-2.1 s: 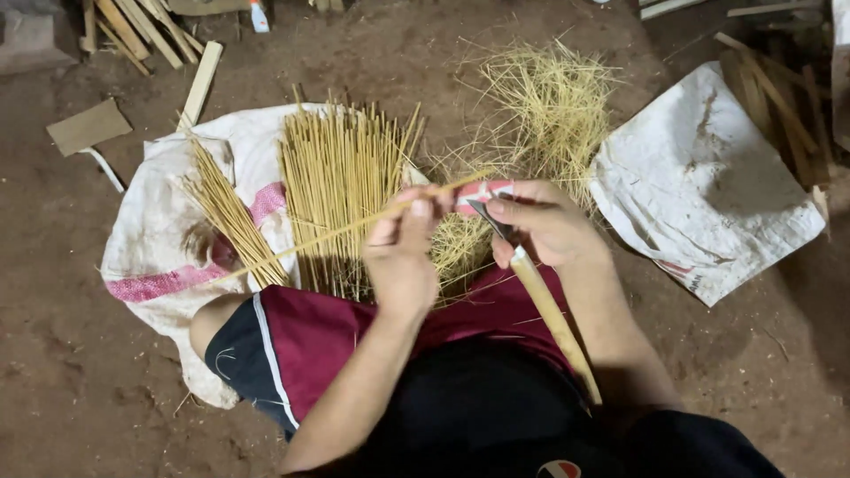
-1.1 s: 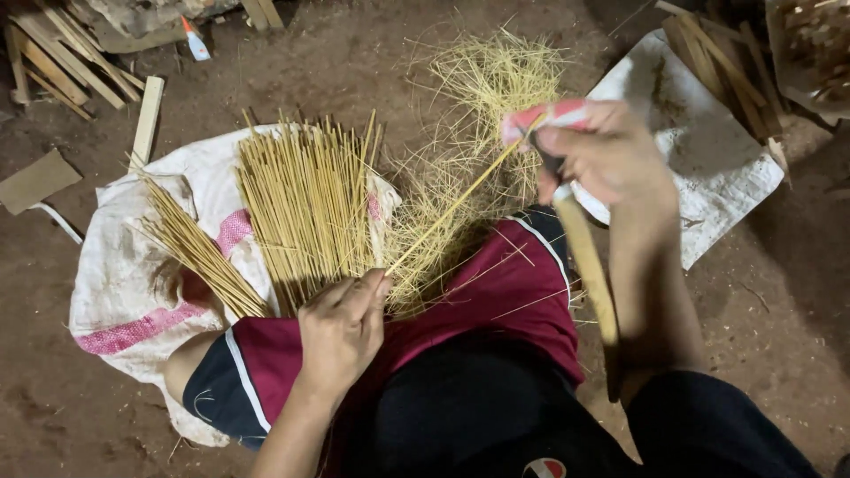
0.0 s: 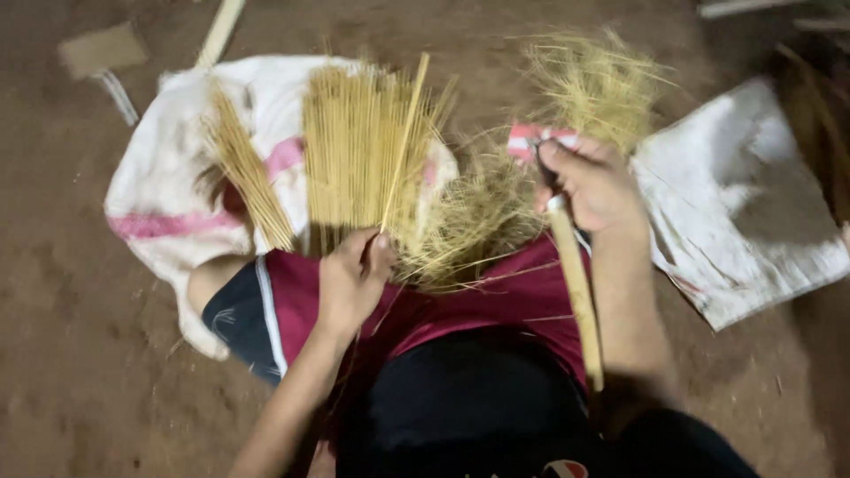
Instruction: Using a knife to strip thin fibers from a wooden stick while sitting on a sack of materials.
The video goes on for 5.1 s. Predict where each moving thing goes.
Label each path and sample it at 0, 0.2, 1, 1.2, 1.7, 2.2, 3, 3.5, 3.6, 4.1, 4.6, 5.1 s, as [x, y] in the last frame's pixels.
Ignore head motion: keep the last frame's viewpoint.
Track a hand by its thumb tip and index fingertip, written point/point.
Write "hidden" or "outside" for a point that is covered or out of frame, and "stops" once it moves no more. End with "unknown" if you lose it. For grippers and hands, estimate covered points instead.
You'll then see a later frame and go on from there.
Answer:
knife with long wooden handle: [570, 259] [486, 270] [379, 236] [411, 217] [487, 243] [516, 271] [594, 311] [704, 286] [692, 282] [660, 289] [612, 317] [638, 295]
thin bamboo stick: [402, 149] [321, 150] [251, 154] hidden hidden hidden hidden hidden hidden hidden hidden hidden
thin bamboo stick: hidden hidden hidden hidden hidden hidden [604, 135] [562, 210] [536, 187] [577, 211] [607, 182] [607, 183]
left hand: [384, 240]/[384, 236] [333, 222]/[338, 226] [290, 211]/[286, 220] [305, 192]/[306, 197] [368, 200]/[370, 204] [367, 208]/[363, 202] [474, 224]/[483, 214] [425, 283]/[430, 268] [425, 274]/[429, 260] [445, 289]/[452, 279] [465, 273]/[478, 267] [464, 275]/[481, 275]
right hand: [545, 145]/[539, 148] [421, 196]/[422, 201] [296, 183]/[303, 189] [323, 147]/[329, 153] [426, 162]/[428, 164] [460, 184]/[454, 184] [540, 215]/[521, 180] [710, 151]/[700, 128] [694, 154]/[676, 133] [641, 187]/[615, 171] [560, 235]/[539, 221] [607, 210]/[583, 190]

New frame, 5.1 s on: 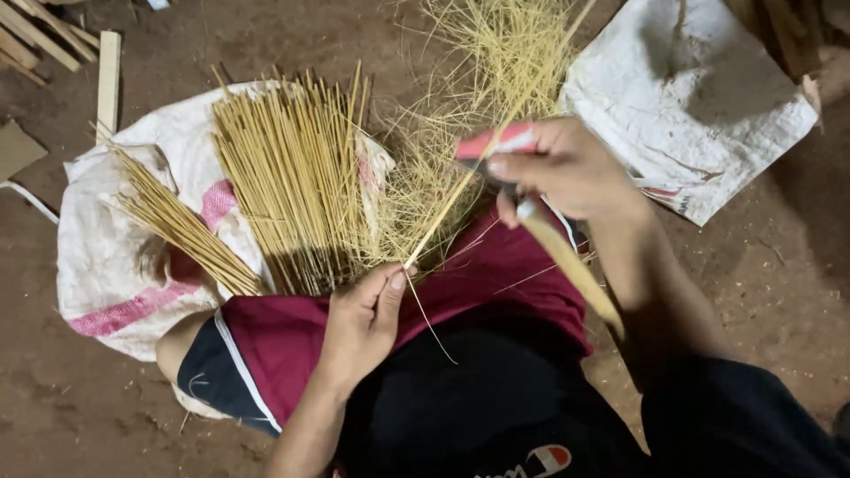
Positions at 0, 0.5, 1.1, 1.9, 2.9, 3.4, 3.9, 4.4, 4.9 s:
knife with long wooden handle: [555, 246] [620, 207] [602, 202] [580, 235] [554, 255] [559, 236] [603, 211] [586, 235] [547, 266]
thin bamboo stick: [494, 141] [472, 173] [456, 177] [424, 203] [486, 164] [477, 158] [469, 160] [482, 184] [474, 182]
left hand: [395, 279]/[413, 272] [367, 304]/[376, 291] [362, 298]/[366, 287] [374, 245]/[375, 224] [402, 263]/[412, 261] [406, 255]/[413, 247] [395, 276]/[405, 270] [409, 287]/[421, 288] [417, 265]/[428, 263]
right hand: [497, 170]/[469, 158] [580, 74]/[554, 58] [559, 76]/[536, 53] [532, 128]/[513, 114] [492, 182]/[464, 173] [509, 152]/[483, 142] [561, 78]/[534, 58] [527, 143]/[501, 141] [475, 199]/[446, 192]

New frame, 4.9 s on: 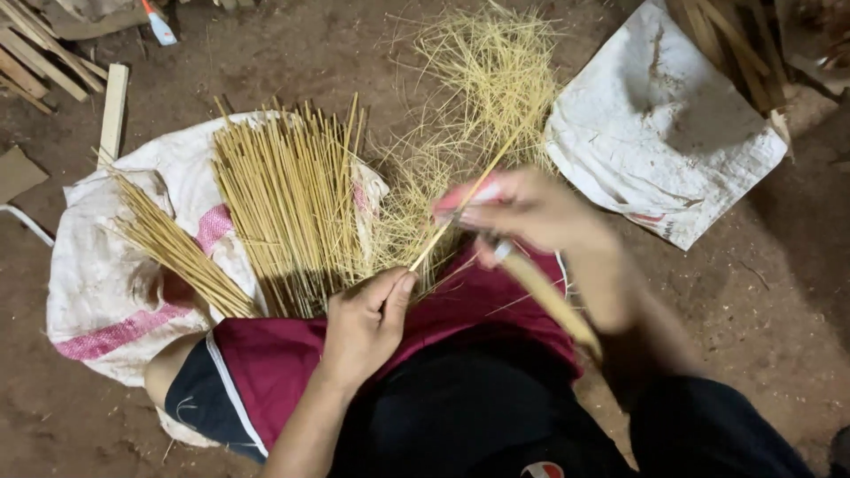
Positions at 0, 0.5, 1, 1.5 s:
knife with long wooden handle: [534, 281] [539, 286] [551, 260] [548, 267]
thin bamboo stick: [465, 202] [344, 224] [424, 213] [449, 206]
left hand: [410, 281]/[421, 280] [323, 230]/[323, 219] [377, 257]/[373, 254] [399, 267]/[391, 257]
right hand: [465, 217]/[438, 211] [476, 193]/[451, 185] [501, 163]/[479, 152] [485, 171]/[457, 161]

